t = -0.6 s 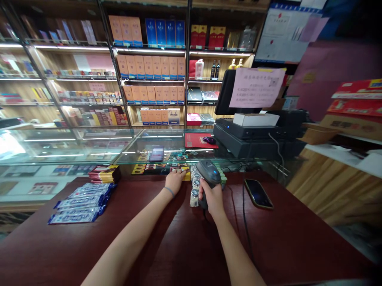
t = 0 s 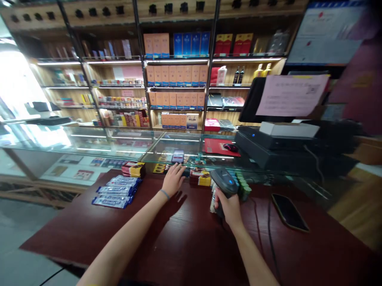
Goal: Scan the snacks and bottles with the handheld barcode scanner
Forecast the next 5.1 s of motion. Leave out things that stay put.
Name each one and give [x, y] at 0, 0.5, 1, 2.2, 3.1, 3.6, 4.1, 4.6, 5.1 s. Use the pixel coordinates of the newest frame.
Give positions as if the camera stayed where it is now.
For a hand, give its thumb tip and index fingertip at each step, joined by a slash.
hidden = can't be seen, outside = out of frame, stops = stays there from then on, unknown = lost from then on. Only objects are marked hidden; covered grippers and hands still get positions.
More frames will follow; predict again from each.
gray handheld barcode scanner: [224, 184] [195, 188] [188, 192] [187, 196] [199, 187] [208, 186] [228, 182] [238, 182] [216, 183]
red and yellow snack pack: [134, 164] [134, 164] [133, 167] [163, 177] [167, 177] [174, 171] [201, 171] [204, 172] [197, 173]
left hand: [185, 178]/[185, 169] [143, 173]/[142, 164] [136, 173]/[141, 169] [160, 180]/[159, 177] [164, 180]/[162, 179] [174, 175]/[170, 172] [197, 173]/[195, 171] [206, 179]/[205, 178] [184, 172]/[187, 168]
right hand: [215, 186]/[217, 199] [188, 196]/[194, 195] [182, 200]/[187, 194] [186, 206]/[186, 192] [197, 196]/[200, 186] [205, 194]/[209, 185] [219, 185]/[223, 183] [229, 183]/[232, 186] unknown

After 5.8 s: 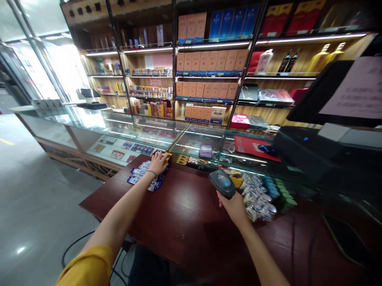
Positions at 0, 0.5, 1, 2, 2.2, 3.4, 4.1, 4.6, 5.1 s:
gray handheld barcode scanner: [223, 184] [225, 185] [227, 189] [236, 186] [256, 185] [290, 190] [248, 184] [221, 185] [221, 185]
red and yellow snack pack: [162, 155] [169, 157] [192, 170] [198, 168] [207, 168] [234, 171] stops
left hand: [167, 164]/[168, 154] [174, 160]/[175, 155] [187, 171]/[189, 170] [196, 172]/[194, 169] [205, 167]/[201, 165] [236, 183]/[242, 178] [189, 166]/[193, 158] [165, 165]/[165, 154] [165, 162]/[169, 159]
right hand: [217, 192]/[218, 195] [217, 192]/[218, 194] [222, 197]/[225, 186] [230, 194]/[233, 186] [246, 190]/[249, 192] [273, 190]/[277, 206] [237, 189]/[240, 203] [214, 191]/[219, 197] [212, 192]/[219, 198]

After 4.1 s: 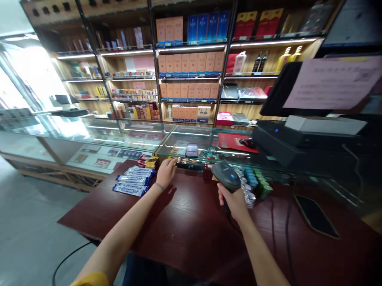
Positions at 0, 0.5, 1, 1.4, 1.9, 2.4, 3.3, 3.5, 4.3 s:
gray handheld barcode scanner: [226, 177] [204, 181] [204, 181] [209, 182] [197, 190] [199, 189] [244, 176] [263, 178] hidden
red and yellow snack pack: [148, 158] [148, 158] [149, 161] [166, 163] [173, 170] [173, 171] [195, 165] [219, 168] [222, 166]
left hand: [175, 166]/[178, 159] [152, 168]/[152, 157] [151, 165]/[155, 161] [163, 164]/[163, 164] [169, 172]/[171, 170] [169, 172]/[171, 170] [194, 166]/[194, 164] [212, 173]/[215, 172] [218, 175]/[224, 170]
right hand: [217, 183]/[221, 195] [198, 188]/[204, 193] [196, 189]/[203, 194] [201, 188]/[206, 190] [197, 200]/[200, 188] [198, 200]/[199, 192] [235, 181]/[239, 189] [251, 180]/[255, 193] unknown

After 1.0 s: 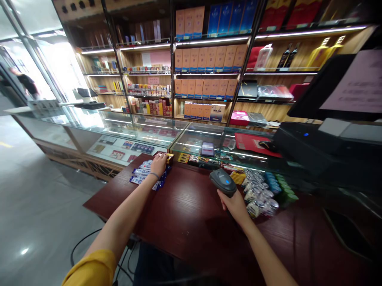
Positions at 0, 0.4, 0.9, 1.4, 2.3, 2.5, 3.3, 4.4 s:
gray handheld barcode scanner: [224, 183] [230, 184] [215, 190] [217, 190] [272, 182] [295, 187] hidden [234, 183]
red and yellow snack pack: [165, 156] [183, 160] [190, 168] [190, 169] [215, 165] [241, 170] [243, 168] [236, 169]
left hand: [167, 161]/[170, 158] [179, 161]/[179, 160] [184, 169]/[186, 167] [185, 170]/[187, 168] [212, 166]/[211, 164] [230, 175]/[233, 174] [236, 177]/[242, 173] [171, 162]/[175, 154]
right hand: [215, 189]/[222, 195] [221, 190]/[226, 191] [215, 200]/[218, 189] [215, 201]/[217, 193] [262, 186]/[265, 195] [281, 187]/[284, 201] unknown

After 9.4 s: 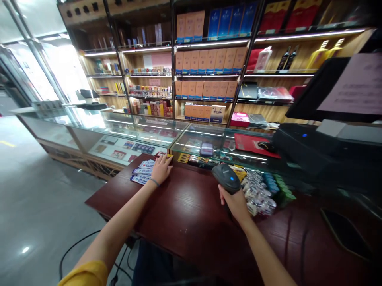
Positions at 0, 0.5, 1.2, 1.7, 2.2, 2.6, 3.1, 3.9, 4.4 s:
gray handheld barcode scanner: [227, 179] [217, 180] [223, 179] [222, 187] [217, 188] [224, 187] [248, 179] [299, 180] [298, 180]
red and yellow snack pack: [165, 156] [165, 156] [184, 162] [194, 164] [192, 165] [190, 166] [192, 169] [236, 167] [235, 168]
left hand: [172, 166]/[174, 157] [171, 164]/[171, 155] [180, 159]/[181, 155] [188, 167]/[185, 166] [185, 166]/[182, 165] [181, 165]/[183, 165] [189, 167]/[190, 164] [251, 175]/[251, 172] [243, 178]/[250, 170]
right hand: [218, 184]/[222, 191] [209, 186]/[215, 187] [220, 187]/[222, 178] [222, 196]/[222, 184] [217, 199]/[218, 188] [222, 198]/[222, 188] [242, 183]/[245, 188] [282, 181]/[283, 195] [281, 181]/[281, 196]

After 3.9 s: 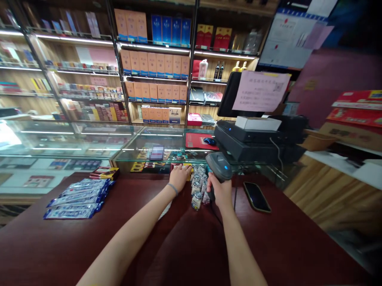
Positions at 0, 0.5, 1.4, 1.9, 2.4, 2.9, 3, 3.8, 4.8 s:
gray handheld barcode scanner: [218, 168] [217, 169] [166, 187] [166, 187] [167, 188] [159, 198] [160, 197] [201, 172] [217, 168]
red and yellow snack pack: [106, 171] [106, 171] [106, 171] [108, 173] [128, 175] [132, 176] [132, 176] [159, 163] [184, 165]
left hand: [193, 171]/[193, 168] [188, 175]/[192, 166] [114, 180]/[111, 169] [116, 177]/[119, 170] [118, 177]/[119, 174] [119, 180]/[124, 176] [120, 180]/[123, 177] [158, 164]/[156, 160] [187, 172]/[193, 167]
right hand: [208, 172]/[210, 185] [207, 173]/[208, 186] [158, 197]/[166, 202] [159, 197]/[166, 201] [161, 197]/[167, 188] [158, 210]/[157, 200] [159, 209]/[158, 199] [192, 177]/[196, 187] [207, 173]/[209, 184]

